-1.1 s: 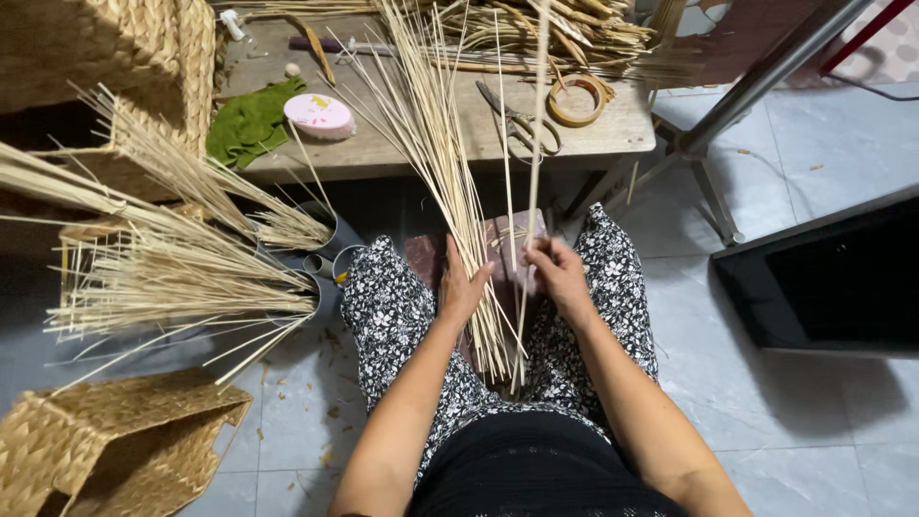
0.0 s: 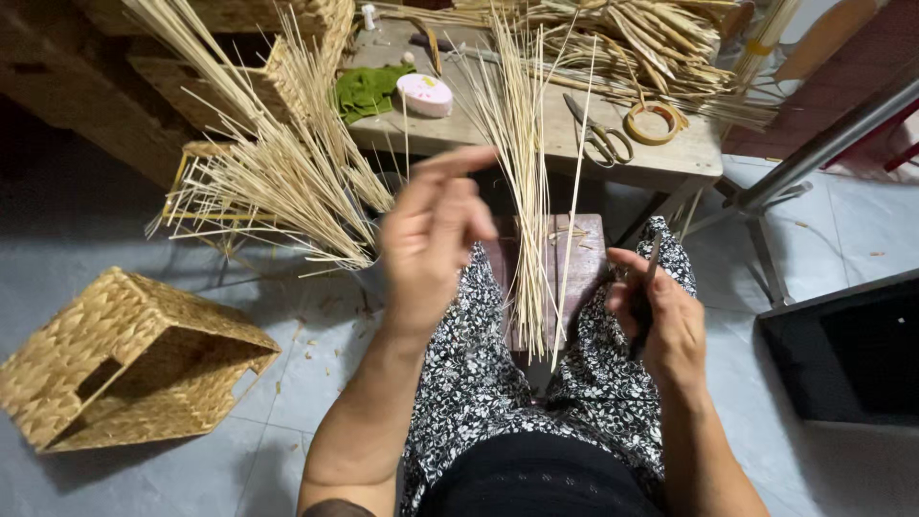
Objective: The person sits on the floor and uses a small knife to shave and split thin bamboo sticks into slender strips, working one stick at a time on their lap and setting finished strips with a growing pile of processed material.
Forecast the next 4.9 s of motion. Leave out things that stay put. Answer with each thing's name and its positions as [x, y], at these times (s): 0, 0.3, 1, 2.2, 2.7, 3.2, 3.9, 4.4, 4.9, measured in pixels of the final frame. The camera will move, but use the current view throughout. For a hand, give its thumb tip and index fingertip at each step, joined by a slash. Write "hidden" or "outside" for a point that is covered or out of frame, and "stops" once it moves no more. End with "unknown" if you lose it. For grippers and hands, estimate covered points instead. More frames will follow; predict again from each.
single long bamboo stick: [535, 178] [488, 202] [554, 320] [491, 348] [487, 350] [487, 351] [493, 363] [491, 367] [486, 367]
small dark knife: [646, 290] [646, 332] hidden [637, 393] [632, 403] [632, 405] [622, 412] [613, 404] [625, 393]
left hand: [463, 182]/[486, 155] [454, 253]/[473, 235] [527, 311]/[524, 269] [581, 353]/[596, 343] [580, 360]/[591, 347] [582, 361]/[592, 347] [585, 372]/[590, 362] [589, 375]/[593, 370] [580, 371]/[580, 367]
right hand: [660, 275]/[621, 253] [652, 322]/[640, 259] [542, 335]/[518, 324] [654, 382]/[606, 341] [647, 384]/[598, 349] [647, 383]/[601, 354] [633, 397]/[605, 377] [623, 388]/[609, 372] [635, 379]/[606, 358]

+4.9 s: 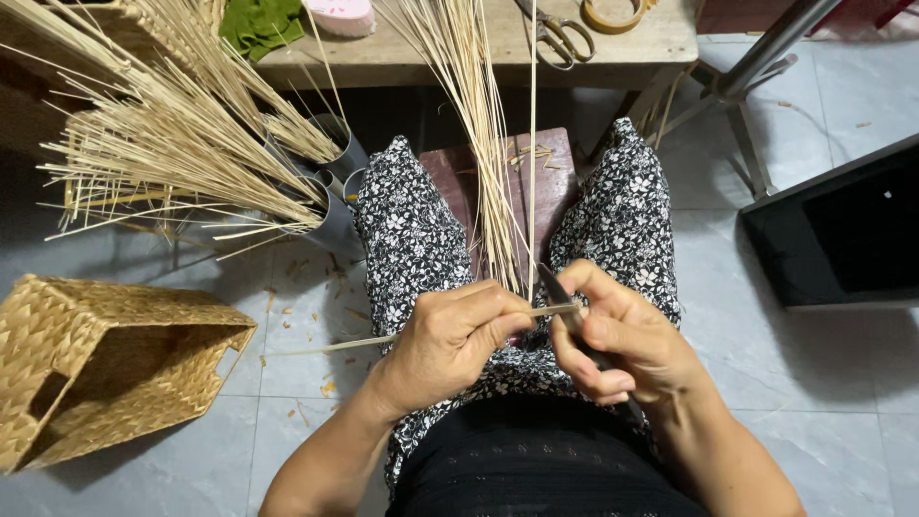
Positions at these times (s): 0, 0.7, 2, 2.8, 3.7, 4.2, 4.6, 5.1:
single long bamboo stick: [424, 332] [428, 319] [588, 143] [552, 223] [485, 228] [519, 208] [517, 185] [515, 153]
small dark knife: [583, 335] [596, 310] [551, 277] [588, 192] [713, 173] [555, 205] [546, 201] [535, 178]
left hand: [528, 320]/[529, 316] [519, 305]/[523, 304] [534, 298]/[525, 337] [511, 295]/[522, 309] [446, 297]/[467, 301] [507, 232]/[525, 225] [499, 210]/[504, 204] [496, 182]/[503, 186]
right hand: [591, 319]/[561, 298] [612, 292]/[585, 277] [548, 290]/[555, 236] [589, 202]/[620, 146] [717, 126]/[708, 121] [534, 196]/[527, 200] [525, 176]/[523, 186] [523, 153]/[516, 164]

